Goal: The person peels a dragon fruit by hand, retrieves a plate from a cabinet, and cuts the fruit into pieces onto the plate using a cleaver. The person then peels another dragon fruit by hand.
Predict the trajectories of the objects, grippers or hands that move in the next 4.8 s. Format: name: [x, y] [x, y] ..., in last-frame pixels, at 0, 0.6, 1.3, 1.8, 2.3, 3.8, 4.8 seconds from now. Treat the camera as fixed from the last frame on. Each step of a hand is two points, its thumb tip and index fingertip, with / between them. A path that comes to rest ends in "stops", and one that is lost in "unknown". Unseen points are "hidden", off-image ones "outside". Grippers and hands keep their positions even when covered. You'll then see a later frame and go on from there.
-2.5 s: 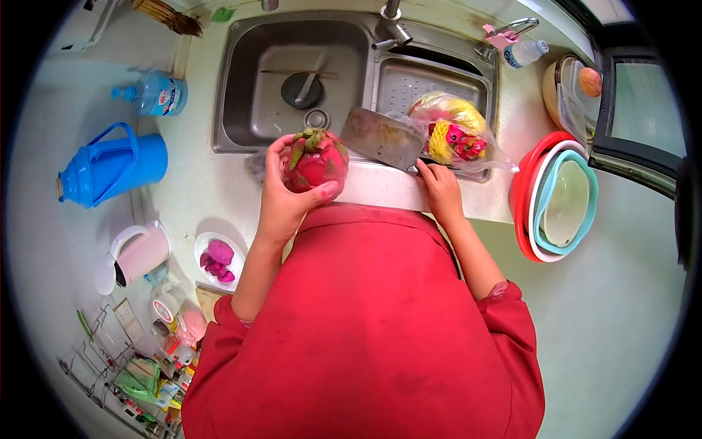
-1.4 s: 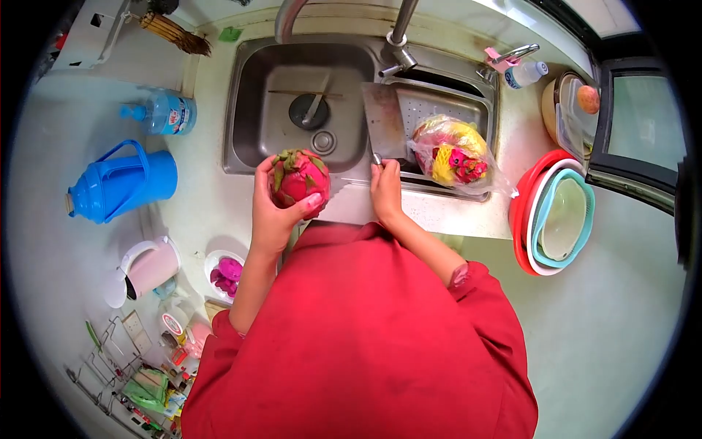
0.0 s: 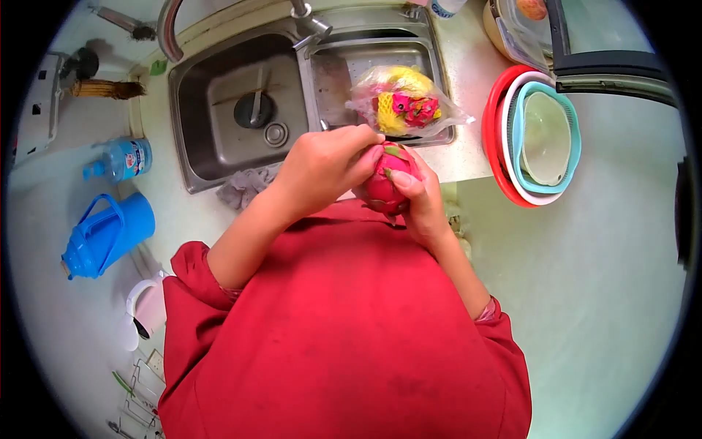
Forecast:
dragon fruit: [387, 179] [454, 155] [406, 132] [363, 106] [351, 106] [480, 129] [558, 146]
clear plastic bag of fruit scraps: [401, 103] [401, 103] [401, 103] [411, 88] [414, 88] [452, 72] [452, 72]
left hand: [372, 155]/[374, 141] [434, 120]/[439, 125] [378, 123]/[367, 139] [332, 101]/[326, 126] [322, 103]/[315, 127] [416, 75]/[429, 90] [426, 71]/[425, 81]
right hand: [396, 172]/[382, 148] [477, 150]/[435, 129] [466, 99]/[482, 84] [469, 84]/[457, 81] [459, 97]/[461, 64] [511, 113]/[462, 104] [579, 138]/[541, 99]

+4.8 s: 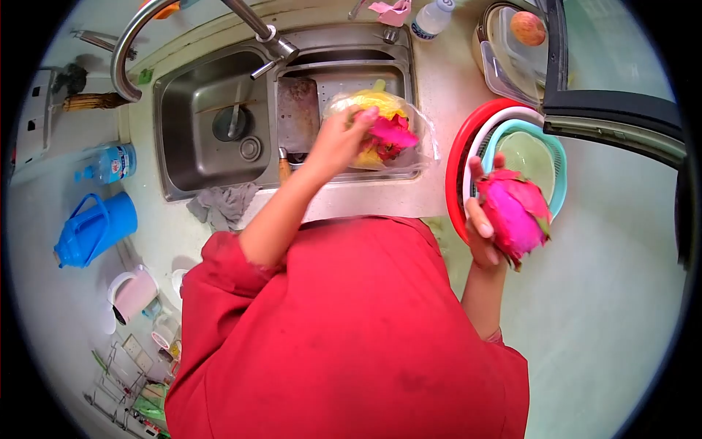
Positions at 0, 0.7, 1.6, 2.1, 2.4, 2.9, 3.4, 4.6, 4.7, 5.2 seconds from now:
dragon fruit: [512, 214] [426, 181] [406, 202] [429, 217] [435, 220] [432, 216] [472, 190] [422, 170] [421, 171] [416, 176]
strip of dragon fruit peel: hidden hidden [376, 166] [374, 162] [375, 162] [375, 149] [385, 128] hidden hidden hidden
left hand: [374, 110]/[377, 119] [404, 167]/[422, 122] [369, 144]/[370, 157] [343, 128]/[362, 136] [341, 127]/[359, 134] [344, 102]/[362, 114] [379, 131]/[369, 112] [387, 141]/[373, 130] [398, 149]/[393, 133] [400, 185]/[410, 173]
right hand: [545, 207]/[503, 155] [465, 151]/[406, 150] [437, 163]/[386, 166] [483, 196]/[392, 182] [486, 208]/[413, 170] [481, 201]/[430, 170] [514, 185]/[467, 135] [456, 151]/[412, 143] [455, 152]/[414, 145] [446, 153]/[411, 149]

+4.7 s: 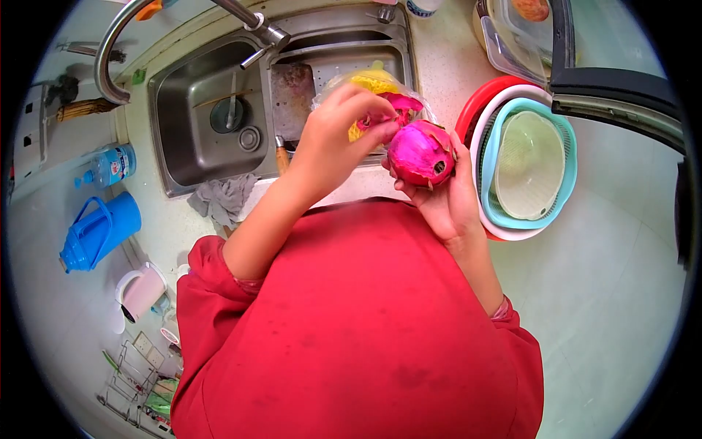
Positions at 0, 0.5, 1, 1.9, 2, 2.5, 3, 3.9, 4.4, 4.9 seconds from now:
dragon fruit: [421, 155] [414, 160] [414, 160] [414, 157] [412, 157] [408, 156] [404, 155] [427, 155] [410, 166] [402, 172]
left hand: [394, 132]/[387, 115] [396, 170]/[406, 157] [397, 169]/[407, 155] [382, 154]/[380, 142] [381, 156]/[380, 144] [391, 157]/[392, 142] [381, 150]/[383, 138] [369, 121]/[369, 109] [406, 153]/[423, 129] [391, 143]/[390, 126]
right hand: [457, 132]/[412, 127] [446, 134]/[410, 131] [447, 132]/[411, 130] [450, 131]/[409, 129] [450, 131]/[409, 128] [440, 133]/[418, 128] [433, 133]/[415, 128] [464, 143]/[417, 132] [444, 136]/[406, 132] [427, 151]/[402, 138]

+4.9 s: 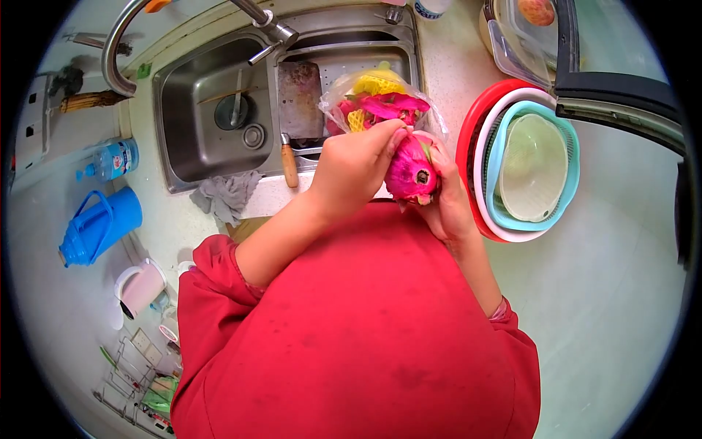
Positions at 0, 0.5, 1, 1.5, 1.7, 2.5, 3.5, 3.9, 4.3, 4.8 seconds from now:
dragon fruit: [411, 170] [417, 185] [465, 168] [431, 170] [419, 166] [413, 167] [410, 162] [406, 169] [396, 171] [390, 173]
strip of dragon fruit peel: [405, 139] [378, 126] [385, 111] hidden hidden hidden hidden hidden hidden hidden
left hand: [401, 141]/[400, 124] [360, 103]/[383, 107] [379, 105]/[372, 91] [408, 147]/[418, 126] [396, 143]/[406, 127] [370, 105]/[378, 85] [374, 144]/[380, 127] [387, 154]/[397, 127] [382, 144]/[387, 126] [376, 134]/[383, 128]
right hand: [436, 150]/[410, 137] [472, 164]/[406, 139] [504, 167]/[449, 135] [466, 147]/[419, 131] [467, 140]/[415, 131] [447, 152]/[418, 137] [447, 145]/[413, 129] [398, 193]/[405, 110] [382, 185]/[386, 131] [384, 181]/[388, 137]

